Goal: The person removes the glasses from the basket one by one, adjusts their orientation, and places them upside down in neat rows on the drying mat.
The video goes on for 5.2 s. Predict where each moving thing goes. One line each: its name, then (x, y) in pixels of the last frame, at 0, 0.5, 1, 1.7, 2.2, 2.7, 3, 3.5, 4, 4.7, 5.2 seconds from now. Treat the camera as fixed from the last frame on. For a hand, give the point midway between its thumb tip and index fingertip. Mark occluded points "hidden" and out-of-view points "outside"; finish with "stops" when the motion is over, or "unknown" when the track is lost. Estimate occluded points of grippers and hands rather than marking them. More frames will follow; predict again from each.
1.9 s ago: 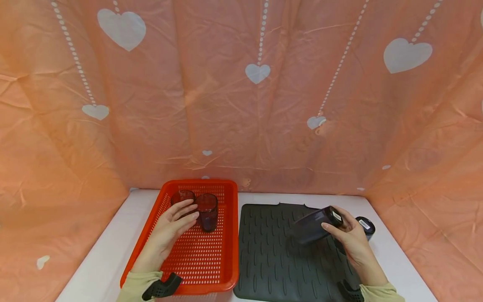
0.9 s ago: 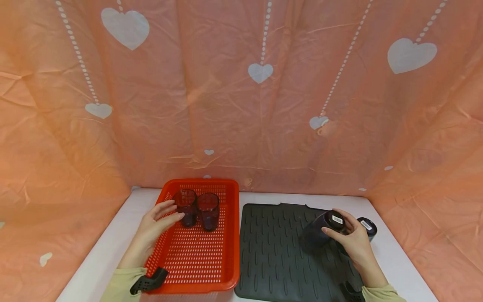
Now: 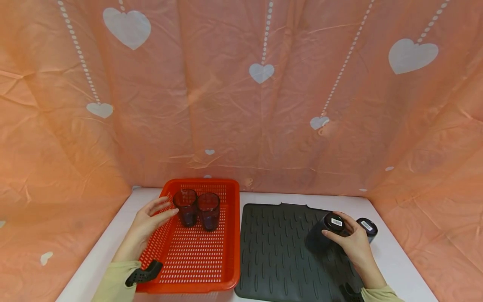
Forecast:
left hand: (168, 202) (170, 200) (172, 199) (175, 198) (176, 197) (180, 195) (182, 196) stops

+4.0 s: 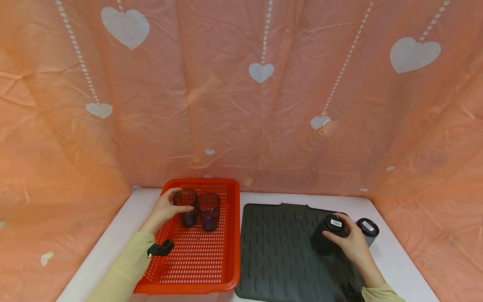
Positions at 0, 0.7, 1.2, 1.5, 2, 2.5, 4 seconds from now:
dark translucent drinking glass: (187, 207) (187, 207) (186, 207) (185, 209) (185, 216) stops
left hand: (184, 197) (185, 197) (184, 198) (183, 202) (186, 207) (183, 211) (174, 208)

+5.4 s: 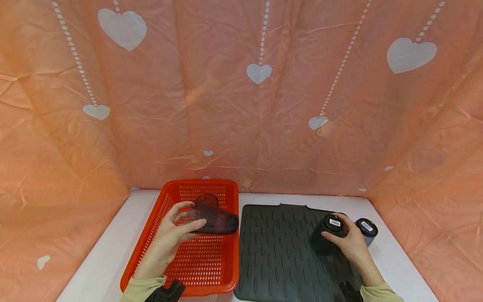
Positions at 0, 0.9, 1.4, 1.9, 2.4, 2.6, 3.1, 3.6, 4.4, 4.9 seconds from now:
dark translucent drinking glass: (212, 220) (231, 221) (241, 223) (247, 222) (250, 222) (253, 222) (260, 220) (263, 220) (268, 221) (270, 220)
left hand: (195, 212) (212, 214) (219, 215) (224, 214) (228, 214) (230, 214) (236, 213) (239, 212) (244, 213) (248, 213)
right hand: (324, 223) (325, 223) (326, 222) (326, 218) (325, 213) (326, 210) (320, 204) (308, 205) (294, 210) (288, 213)

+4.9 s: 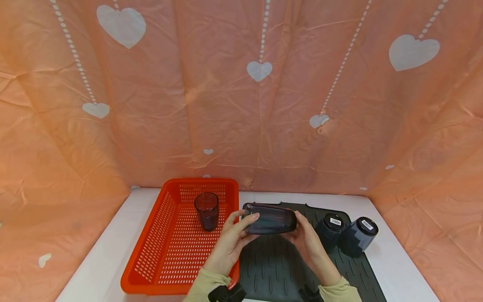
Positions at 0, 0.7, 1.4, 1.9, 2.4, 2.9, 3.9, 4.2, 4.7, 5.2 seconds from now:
dark translucent drinking glass: (270, 219) (270, 219) (270, 219) (271, 219) (275, 219) (279, 218) (290, 219) (291, 218) (294, 218) (297, 220)
left hand: (248, 212) (249, 212) (249, 213) (249, 213) (252, 216) (254, 217) (248, 217) (241, 217) (220, 212) (204, 206)
right hand: (288, 212) (279, 214) (280, 216) (282, 216) (285, 216) (288, 214) (302, 209) stops

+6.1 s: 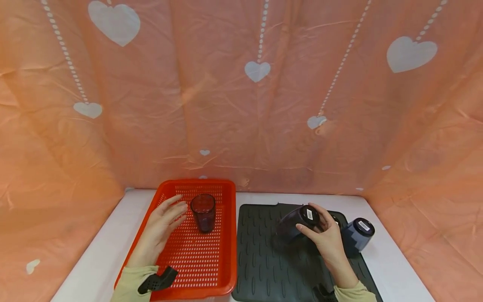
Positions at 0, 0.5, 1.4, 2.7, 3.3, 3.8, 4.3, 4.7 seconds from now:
dark translucent drinking glass: (297, 222) (299, 225) (299, 227) (294, 231) stops
left hand: (180, 200) (180, 200) (190, 199) (200, 203) (202, 202) stops
right hand: (301, 213) (300, 216) (298, 218) (292, 221) stops

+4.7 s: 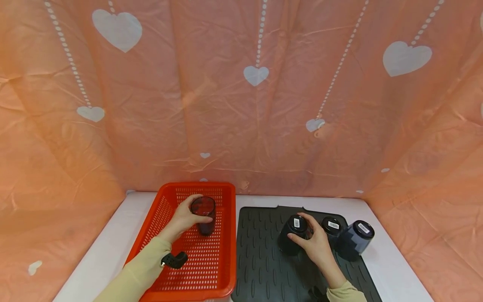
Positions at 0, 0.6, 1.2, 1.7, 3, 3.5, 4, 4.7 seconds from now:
dark translucent drinking glass: (205, 215) (203, 217) (200, 223) (198, 224) (196, 215) (202, 213) (206, 213) (222, 216)
left hand: (205, 207) (203, 209) (199, 214) (196, 214) (185, 203) (189, 202) (191, 203) (205, 207)

